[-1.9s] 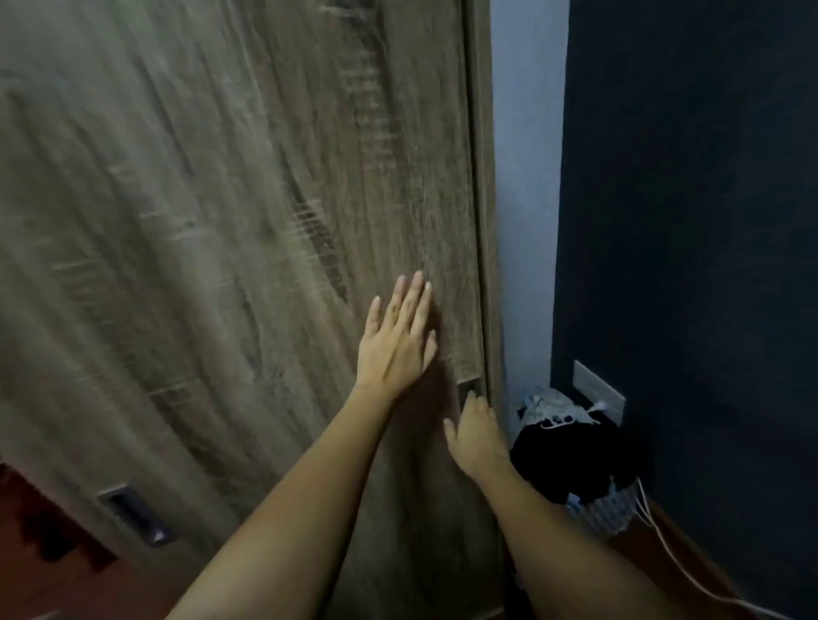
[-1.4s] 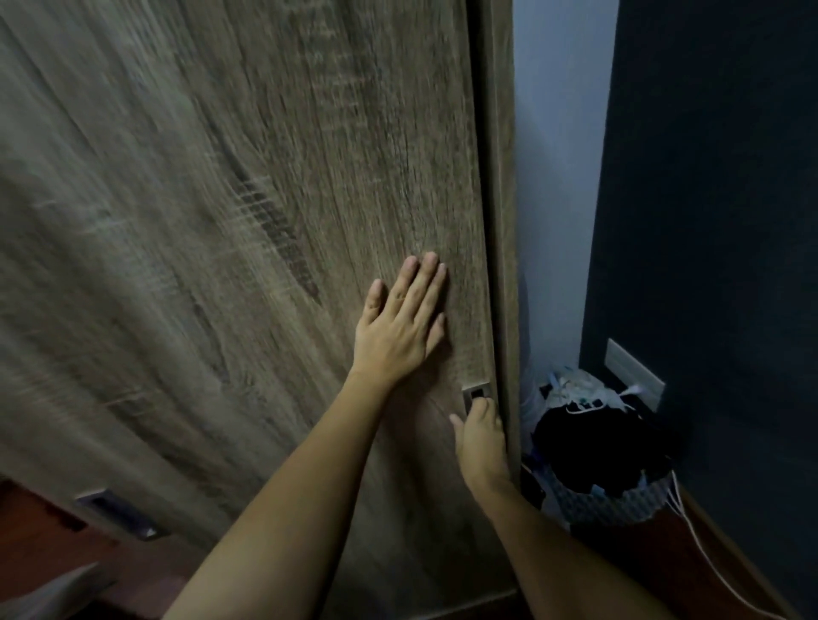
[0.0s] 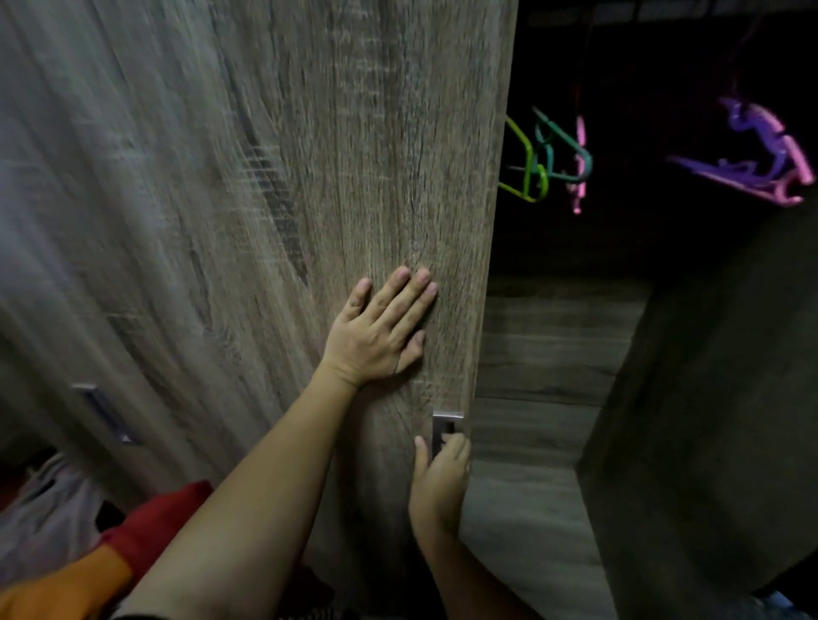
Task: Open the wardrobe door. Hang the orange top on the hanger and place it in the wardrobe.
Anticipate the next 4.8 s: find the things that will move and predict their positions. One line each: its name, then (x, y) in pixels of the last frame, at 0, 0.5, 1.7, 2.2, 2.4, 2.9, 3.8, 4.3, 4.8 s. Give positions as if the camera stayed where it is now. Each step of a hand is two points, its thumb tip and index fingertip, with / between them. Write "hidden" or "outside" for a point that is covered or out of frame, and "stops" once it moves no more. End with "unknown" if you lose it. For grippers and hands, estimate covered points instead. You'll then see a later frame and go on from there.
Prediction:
wooden sliding wardrobe door: (243, 236) (6, 272) hidden hidden hidden hidden hidden hidden hidden
orange top: (64, 591) (64, 591) outside outside outside (457, 556) (627, 539) (673, 605) (612, 536)
left hand: (419, 324)/(429, 278) (334, 323)/(336, 276) outside outside outside (418, 453)/(395, 471) (384, 329)/(391, 336) (621, 341)/(633, 328) (609, 317)/(605, 305)
right hand: (412, 440)/(431, 441) (347, 432)/(364, 437) (15, 617)/(52, 576) outside/(9, 609) (86, 535)/(99, 561) (452, 306)/(432, 328) outside (734, 314)/(731, 299) (647, 367)/(670, 381)

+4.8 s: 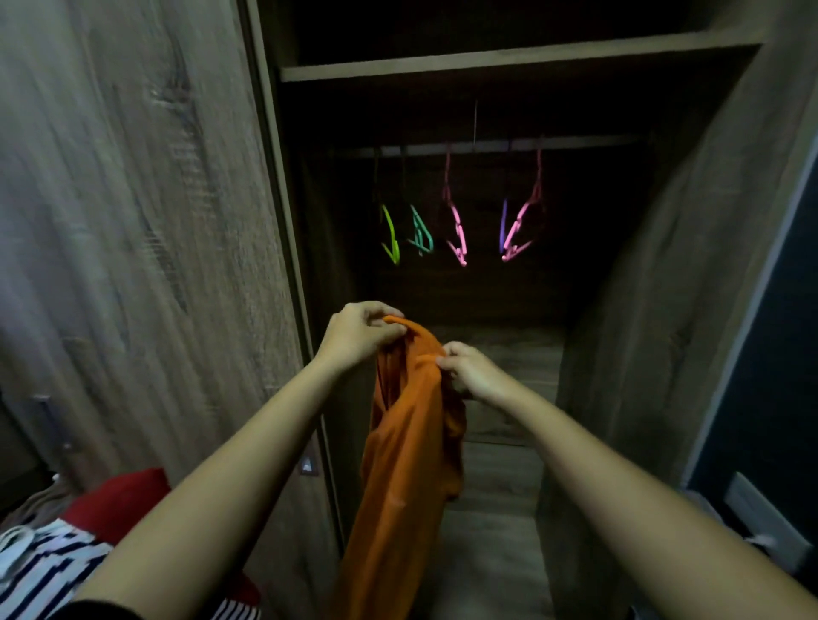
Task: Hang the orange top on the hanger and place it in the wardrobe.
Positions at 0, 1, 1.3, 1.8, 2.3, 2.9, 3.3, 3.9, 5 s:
orange top: (406, 467) (423, 462) (408, 451) (456, 395) (500, 345) (461, 381) (443, 463) (425, 482) (459, 488)
lime green hanger: (390, 236) (390, 236) (390, 236) (390, 236) (390, 241) (359, 215) (319, 349) (350, 400) (425, 358)
left hand: (401, 324)/(403, 318) (351, 331)/(364, 327) (333, 309)/(351, 310) (383, 251)/(383, 248) (388, 212)/(384, 226) (362, 243)/(355, 241) (276, 358)/(280, 364) (291, 415)/(306, 428) (335, 411)/(326, 423)
right hand: (433, 358)/(436, 363) (531, 336)/(512, 331) (494, 343)/(484, 331) (468, 314)/(458, 298) (495, 296)/(476, 275) (470, 309)/(453, 283) (458, 361)/(448, 345) (385, 374)/(360, 345) (466, 319)/(478, 316)

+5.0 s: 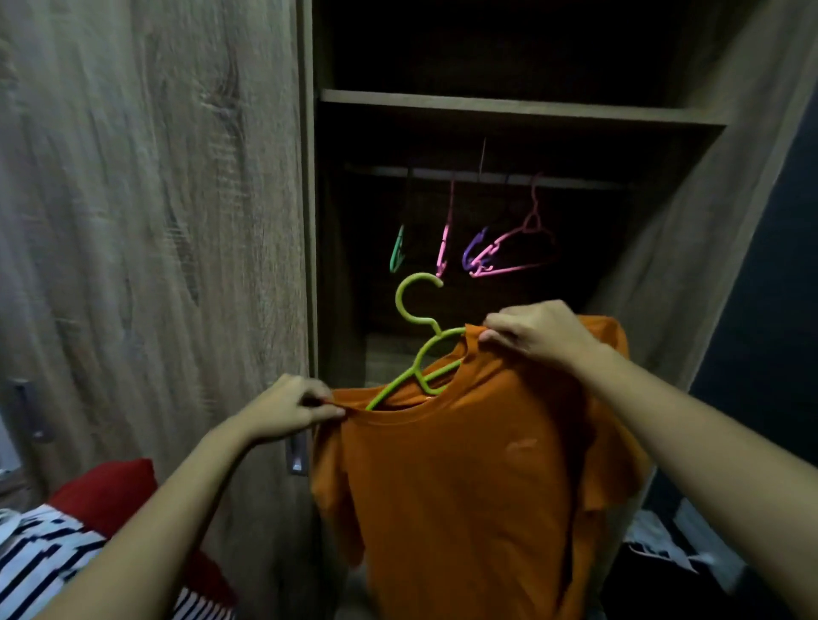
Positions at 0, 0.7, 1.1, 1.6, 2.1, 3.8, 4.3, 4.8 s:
orange top: (467, 479) (387, 438) (396, 440) (377, 459) (395, 456) (410, 451) (361, 368) (387, 294)
lime green hanger: (437, 362) (381, 313) (379, 308) (409, 336) (402, 326) (395, 333) (379, 258) (383, 173)
left hand: (352, 405)/(342, 416) (308, 326)/(294, 298) (317, 317)/(308, 312) (329, 335)/(321, 324) (341, 322)/(338, 334) (323, 388)/(304, 387) (353, 283)/(349, 296) (377, 194)/(373, 205)
right hand: (483, 328)/(487, 327) (535, 350)/(529, 369) (521, 315)/(508, 314) (483, 343)/(473, 354) (476, 325)/(467, 332) unknown

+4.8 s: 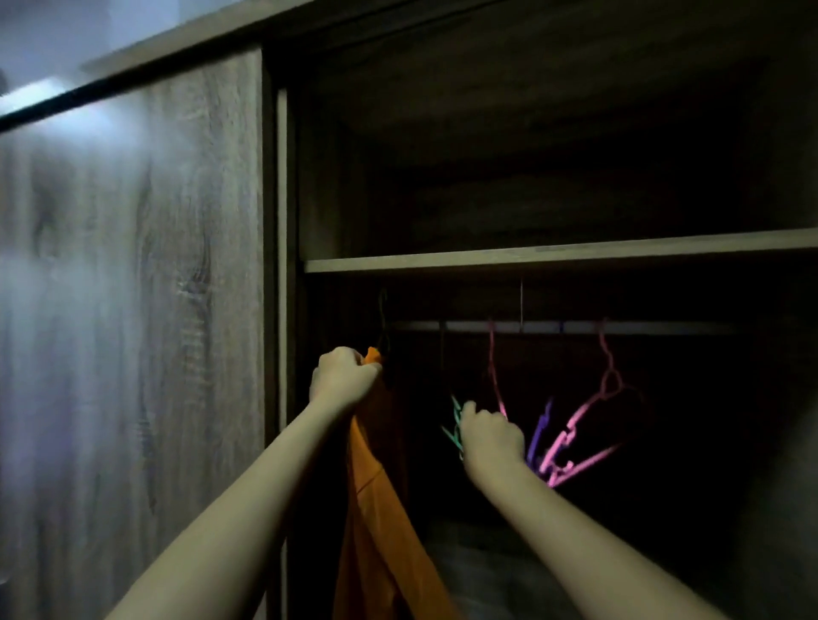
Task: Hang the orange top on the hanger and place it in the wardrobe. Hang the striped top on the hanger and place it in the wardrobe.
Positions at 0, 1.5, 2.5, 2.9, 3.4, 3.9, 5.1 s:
orange top: (381, 511) (250, 602) stops
left hand: (376, 365)/(373, 377) outside outside outside outside outside (285, 518)/(293, 515)
right hand: (480, 423)/(475, 402) outside outside (1, 473)/outside (323, 407)/(305, 403) (572, 518)/(552, 527) outside

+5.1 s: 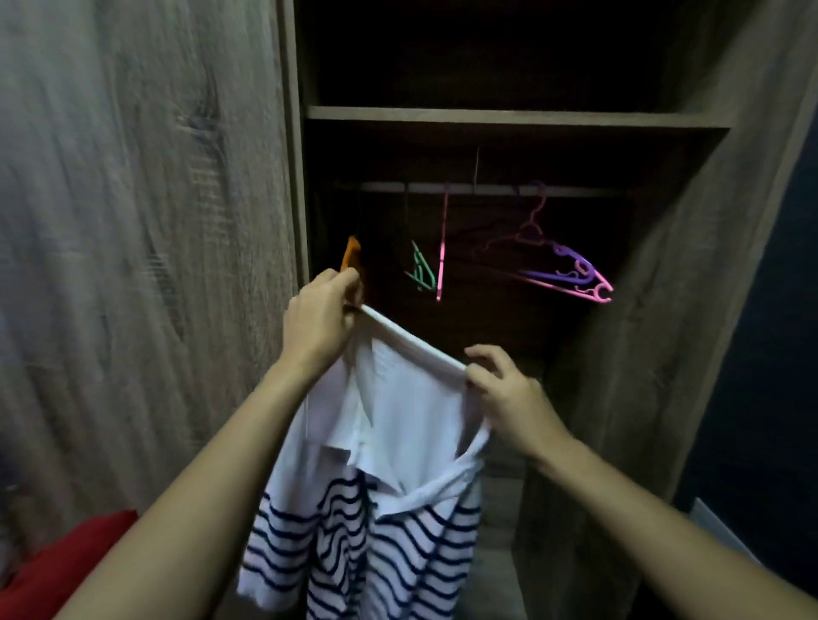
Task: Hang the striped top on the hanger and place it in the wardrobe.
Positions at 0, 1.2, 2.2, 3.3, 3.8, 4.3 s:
white top with dark stripes: (381, 486) (453, 457) (527, 385) (463, 492) (455, 540) (463, 563)
mint green hanger: (421, 268) (421, 268) (419, 267) (361, 348) (355, 457) (396, 411)
left hand: (349, 304)/(356, 301) (371, 333)/(367, 329) (417, 237)/(405, 247) (340, 369)/(333, 371) (310, 486)/(313, 478) (350, 432)/(344, 417)
right hand: (473, 396)/(460, 376) (551, 349)/(537, 347) (512, 300)/(488, 294) (488, 370)/(464, 351) (465, 411)/(434, 378) (431, 379)/(439, 360)

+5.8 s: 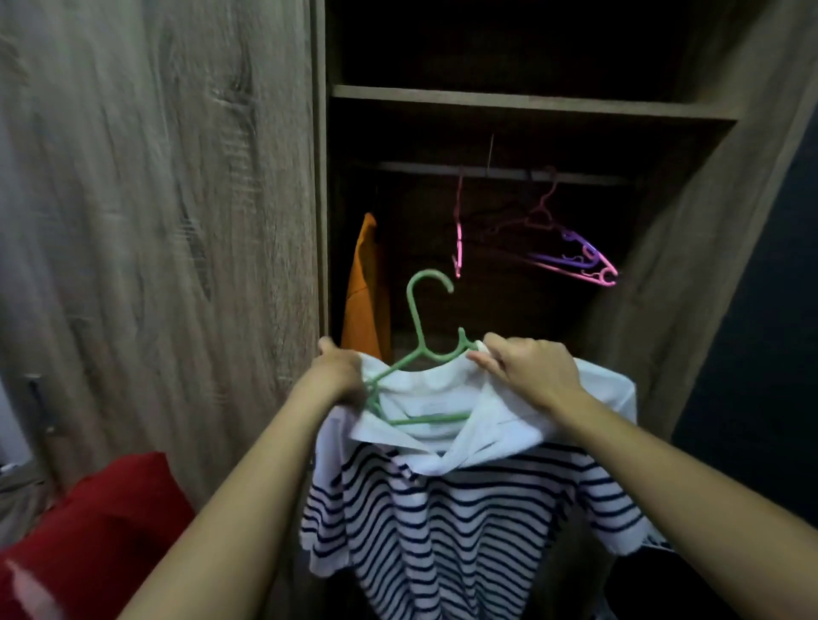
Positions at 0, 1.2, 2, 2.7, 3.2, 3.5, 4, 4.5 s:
white top with dark stripes: (454, 499) (451, 482) (437, 451) (430, 459) (381, 441) (406, 393) (430, 315) (415, 304)
mint green hanger: (435, 371) (445, 333) (455, 283) (437, 303) (424, 278) (429, 251) (427, 201) (417, 195)
left hand: (346, 404)/(335, 361) (382, 344)/(366, 351) (323, 325)/(316, 292) (344, 354)/(337, 355) (388, 337)/(369, 339) (405, 276)/(385, 311) (370, 251)/(356, 225) (386, 243)/(376, 214)
right hand: (473, 354)/(501, 357) (478, 316)/(500, 334) (547, 294)/(542, 302) (526, 295)/(524, 303) (400, 287)/(383, 306) (414, 266)/(407, 281) (426, 213)/(415, 223) (416, 211)/(413, 219)

